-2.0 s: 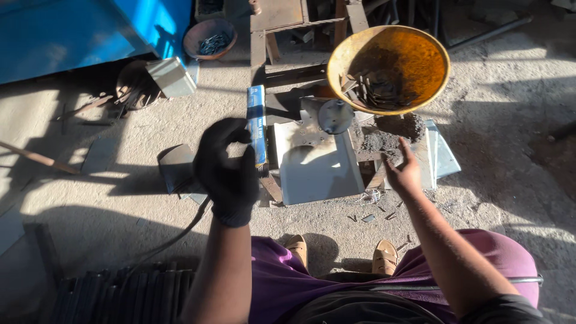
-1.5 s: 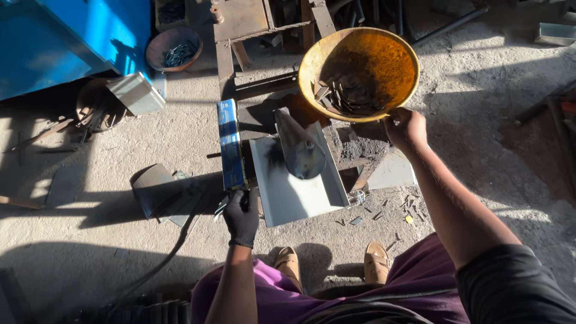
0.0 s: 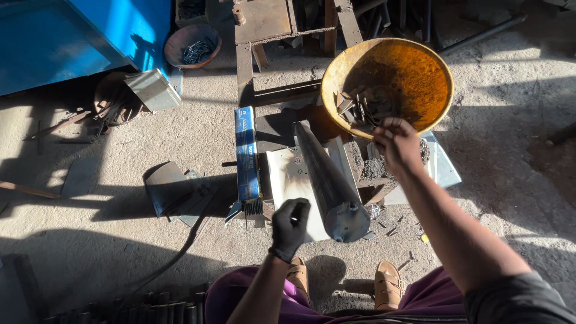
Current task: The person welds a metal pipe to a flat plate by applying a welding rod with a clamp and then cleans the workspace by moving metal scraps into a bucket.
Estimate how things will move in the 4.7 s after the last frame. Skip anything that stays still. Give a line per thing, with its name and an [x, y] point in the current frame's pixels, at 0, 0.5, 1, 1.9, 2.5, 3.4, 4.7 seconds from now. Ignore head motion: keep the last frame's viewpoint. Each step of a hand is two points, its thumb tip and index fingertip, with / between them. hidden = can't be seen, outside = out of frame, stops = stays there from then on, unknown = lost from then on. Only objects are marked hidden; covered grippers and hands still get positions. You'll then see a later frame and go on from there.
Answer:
small flat metal tab: [364, 134] [362, 225] [342, 214] [331, 218] [320, 220] hidden hidden
welding electrode holder with cable: hidden hidden hidden [490, 165] [402, 174] [384, 162] [373, 163]
left hand: [308, 205]/[307, 201] [354, 226]/[353, 221] [343, 224]/[345, 223] [325, 230]/[331, 224] [323, 229]/[320, 226] [310, 151]/[309, 151] [317, 149]/[309, 153]
right hand: [383, 129]/[381, 124] [363, 225]/[361, 218] [555, 258]/outside [503, 167]/[501, 146] [390, 198]/[411, 163] [396, 163]/[389, 161] [382, 160]/[371, 165]

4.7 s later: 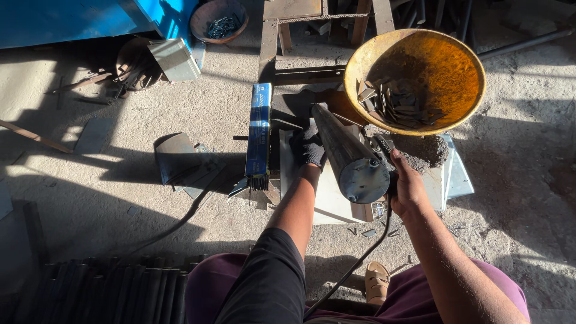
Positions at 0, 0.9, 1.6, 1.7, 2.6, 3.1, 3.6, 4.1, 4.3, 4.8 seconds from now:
metal pipe with base plate: [342, 148] [342, 148] [342, 148] [342, 148] [342, 148] [342, 148] [342, 148] [342, 148] [342, 148] [347, 136]
welding electrode holder with cable: [388, 155] [366, 153] [361, 155] [363, 152] [357, 159] [360, 159] [389, 146] [403, 147] [399, 147] [366, 147]
left hand: [332, 135]/[324, 137] [332, 131]/[323, 132] [338, 115]/[327, 113] [338, 114]/[327, 112] [332, 121]/[320, 114] [328, 127]/[315, 117] [326, 129]/[310, 117] [321, 127]/[302, 114] [315, 123]/[296, 109] [339, 139]/[337, 103]
right hand: [398, 152]/[385, 157] [376, 152]/[366, 155] [365, 157]/[362, 156] [368, 156]/[364, 155] [369, 155]/[356, 165] [372, 156]/[357, 162] [401, 146]/[386, 148] [422, 143]/[403, 143] [414, 143]/[399, 144] [355, 166]/[367, 145]

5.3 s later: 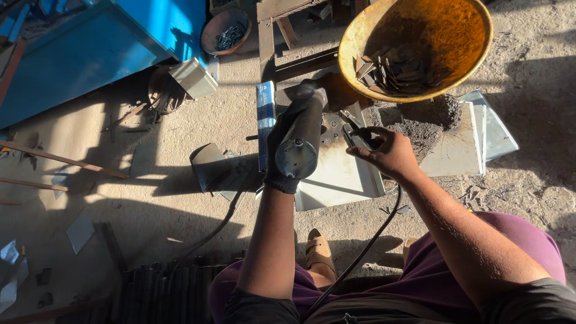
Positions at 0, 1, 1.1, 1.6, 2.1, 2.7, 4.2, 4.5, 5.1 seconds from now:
left hand: [293, 119]/[303, 105] [326, 116]/[326, 94] [327, 118]/[326, 95] [322, 120]/[331, 93] [324, 95]/[326, 107] [326, 104]/[327, 102] [322, 118]/[327, 95] [322, 124]/[325, 98] unknown
right hand: [349, 153]/[361, 133] [347, 156]/[360, 135] [347, 156]/[360, 136] [347, 155]/[360, 136] [346, 154]/[358, 135] [345, 157]/[358, 137] [342, 159]/[352, 138] stops

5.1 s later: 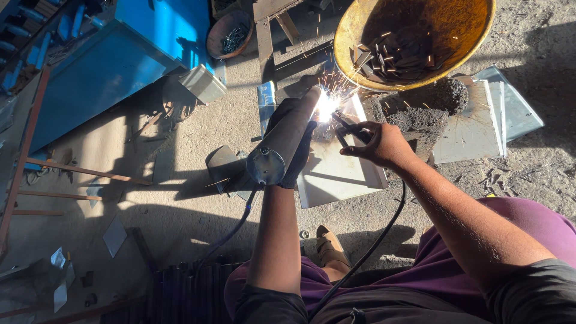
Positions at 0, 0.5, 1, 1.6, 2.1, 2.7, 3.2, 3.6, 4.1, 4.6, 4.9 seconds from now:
metal pipe with base plate: hidden hidden hidden hidden [287, 135] [288, 134] [294, 126] stops
welding electrode holder with cable: [349, 129] [350, 128] [349, 128] [350, 130] [348, 129] [348, 131] [401, 90] [394, 136] [328, 147] [327, 134] [325, 135]
right hand: [343, 154]/[348, 133] [343, 154]/[348, 131] [343, 155]/[350, 132] [344, 154]/[355, 131] [344, 154]/[355, 130] [343, 155]/[357, 131] [414, 86]/[399, 93] [395, 149]/[392, 113] [335, 174]/[333, 166] [329, 160]/[329, 152] [325, 161]/[328, 153]

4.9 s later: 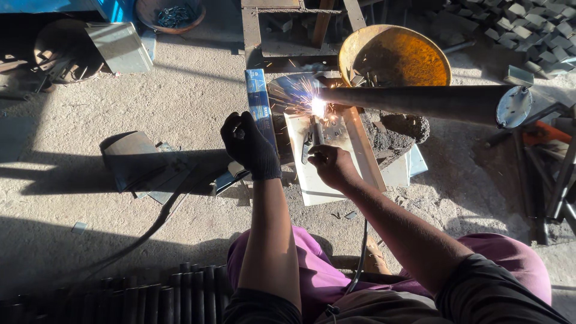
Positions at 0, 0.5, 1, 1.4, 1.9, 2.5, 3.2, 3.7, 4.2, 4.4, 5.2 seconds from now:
welding electrode holder with cable: [316, 135] [317, 134] [316, 135] [318, 134] [317, 134] [317, 131] [319, 132] [318, 132] [319, 132] [325, 133] [330, 126]
left hand: [246, 115]/[238, 115] [249, 114]/[241, 114] [254, 112]/[245, 110] [255, 112]/[245, 109] [255, 111]/[246, 109] [262, 113]/[238, 109] stops
right hand: [310, 159]/[310, 153] [309, 158]/[309, 152] [309, 158]/[309, 153] [310, 157]/[310, 151] [311, 158]/[311, 152] [311, 155]/[311, 150] [311, 156]/[311, 152] [312, 155]/[312, 150] [323, 163]/[321, 158] [329, 158]/[326, 156] [334, 151]/[331, 150]

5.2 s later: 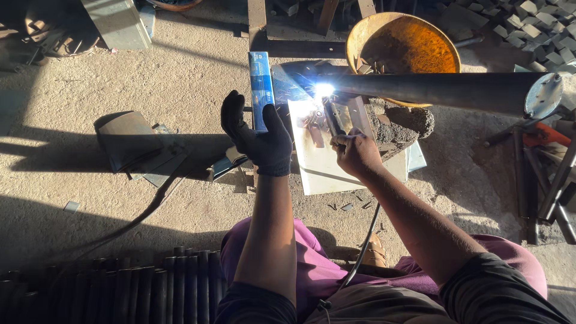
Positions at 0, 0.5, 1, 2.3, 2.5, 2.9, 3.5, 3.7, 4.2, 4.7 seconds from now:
metal pipe with base plate: [419, 89] [419, 89] [419, 89] outside [545, 171] stops
welding electrode holder with cable: [333, 121] [333, 121] [437, 173] [504, 276] [516, 274] [499, 217] [448, 196] [439, 193] [447, 190] [511, 202]
left hand: [267, 107]/[239, 98] [269, 109]/[239, 101] [330, 118]/[317, 84] [549, 181]/outside [475, 191]/[480, 170] [334, 151]/[328, 139] [230, 146]/[221, 149] [220, 150]/[216, 155] [220, 154]/[213, 160] [220, 155]/[214, 153]
right hand: [336, 146]/[332, 145] [334, 144]/[332, 143] [452, 190]/[442, 174] [510, 289]/[490, 263] [502, 294]/[499, 260] [481, 216]/[505, 207] [436, 202]/[458, 185] [433, 198]/[448, 187] [440, 201]/[460, 185] [520, 208]/[495, 202]

